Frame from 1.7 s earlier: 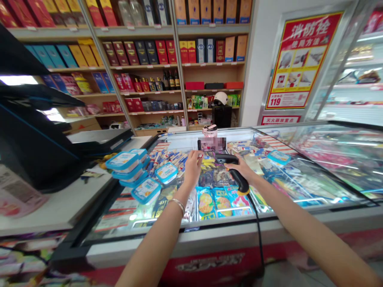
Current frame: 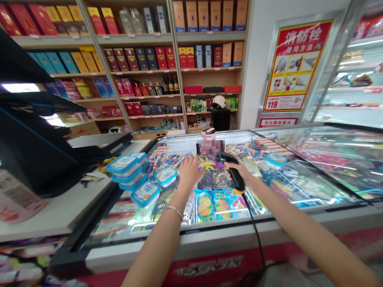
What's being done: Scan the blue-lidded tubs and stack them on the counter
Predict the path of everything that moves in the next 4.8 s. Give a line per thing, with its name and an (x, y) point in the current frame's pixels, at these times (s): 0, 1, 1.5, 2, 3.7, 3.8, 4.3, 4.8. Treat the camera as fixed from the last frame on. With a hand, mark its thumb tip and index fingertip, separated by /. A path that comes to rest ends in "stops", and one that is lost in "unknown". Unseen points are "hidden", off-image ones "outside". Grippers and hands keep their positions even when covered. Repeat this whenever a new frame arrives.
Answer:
black and yellow barcode scanner: (234, 171) (235, 171) (236, 171) (236, 170) hidden (306, 158) (233, 152) (221, 169)
slim blue and white snack stick: hidden hidden hidden hidden (250, 154) (245, 150) (196, 149) (194, 153)
left hand: (200, 165)/(196, 159) (195, 168)/(195, 160) (195, 167)/(194, 160) (190, 164)/(192, 159) (251, 156)/(250, 155) (245, 154)/(244, 153) (190, 154)/(193, 151) (190, 155)/(192, 151)

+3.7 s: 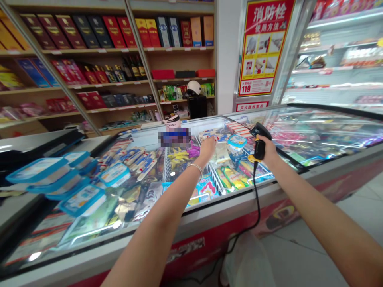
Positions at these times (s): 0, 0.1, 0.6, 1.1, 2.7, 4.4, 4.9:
black and yellow barcode scanner: hidden (260, 138) (190, 140) (179, 160) (182, 154) hidden (252, 130)
slim blue and white snack stick: (215, 140) (208, 137) (150, 142) (148, 147) (117, 156) hidden hidden
slim blue and white snack stick: hidden hidden hidden hidden hidden (216, 138) (180, 134)
left hand: (215, 142)/(214, 142) (207, 141)/(208, 140) (143, 148)/(147, 144) (142, 149)/(145, 144) (107, 160)/(110, 156) (216, 141)/(217, 142) (177, 136)/(179, 134)

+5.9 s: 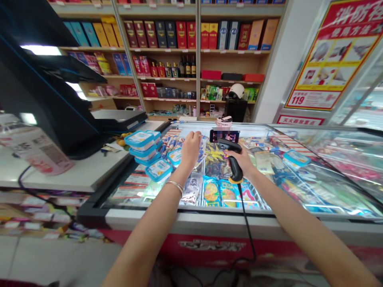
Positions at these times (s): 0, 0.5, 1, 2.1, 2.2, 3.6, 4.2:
black and yellow barcode scanner: (234, 160) (238, 156) (240, 154) (336, 148) (339, 153) hidden (232, 162)
slim blue and white snack stick: (201, 136) (193, 132) (175, 140) hidden hidden hidden hidden
slim blue and white snack stick: hidden hidden hidden hidden (258, 143) (203, 126) (200, 138)
left hand: (202, 137)/(201, 135) (191, 134)/(191, 132) (170, 142)/(172, 140) (253, 152)/(257, 148) (257, 152)/(261, 148) (199, 127)/(199, 125) (199, 138)/(201, 135)
right hand: (226, 151)/(232, 147) (231, 147)/(235, 146) (236, 144)/(238, 149) (334, 143)/(333, 145) (334, 145)/(334, 147) unknown

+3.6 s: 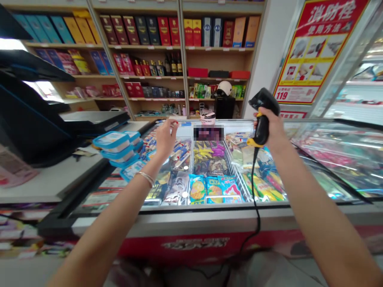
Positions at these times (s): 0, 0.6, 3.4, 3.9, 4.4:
black and yellow barcode scanner: hidden (213, 159) hidden hidden (307, 150)
slim blue and white snack stick: (182, 124) (180, 137) hidden hidden hidden
left hand: (178, 125)/(178, 124) (178, 137)/(182, 134) (242, 141)/(245, 139) stops

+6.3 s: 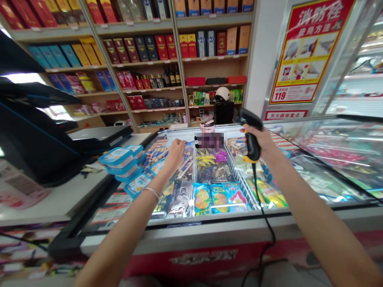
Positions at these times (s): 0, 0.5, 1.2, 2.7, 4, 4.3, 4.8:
black and yellow barcode scanner: (252, 136) (215, 164) (216, 161) (285, 130) (311, 139) (251, 134) (222, 162)
slim blue and white snack stick: (189, 143) (180, 143) (158, 139) hidden hidden hidden hidden
slim blue and white snack stick: hidden hidden hidden hidden (228, 138) (188, 146) (185, 143)
left hand: (184, 146)/(187, 143) (177, 146)/(180, 143) (157, 145)/(161, 144) (193, 144)/(197, 137) (221, 143)/(225, 139) (185, 148)/(190, 145) (180, 148)/(185, 139)
right hand: (243, 127)/(247, 127) (205, 155)/(214, 150) (207, 154)/(211, 154) (281, 123)/(283, 125) (305, 129)/(305, 130) (244, 126)/(247, 125) (211, 155)/(219, 148)

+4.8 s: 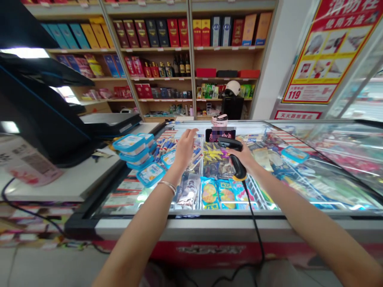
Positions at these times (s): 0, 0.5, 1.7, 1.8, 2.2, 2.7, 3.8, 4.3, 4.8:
black and yellow barcode scanner: (236, 158) (236, 158) (237, 155) (237, 155) (245, 147) (339, 141) (308, 125) (237, 153) (236, 158)
slim blue and white snack stick: (198, 135) (199, 133) (168, 141) (168, 141) hidden hidden hidden hidden hidden
slim blue and white snack stick: hidden hidden hidden hidden hidden hidden (224, 121) (197, 135) (201, 136)
left hand: (193, 139)/(199, 131) (194, 139)/(202, 130) (163, 144)/(164, 141) (164, 145)/(164, 142) (170, 137)/(170, 134) (245, 135)/(249, 131) (216, 127)/(220, 122) (194, 138)/(199, 135) (195, 140)/(202, 135)
right hand: (225, 150)/(233, 143) (227, 149)/(233, 143) (232, 142)/(233, 151) (232, 142)/(233, 150) (244, 135)/(243, 140) (336, 132)/(333, 134) (302, 116)/(303, 114) (230, 145)/(238, 139) (226, 149)/(234, 142)

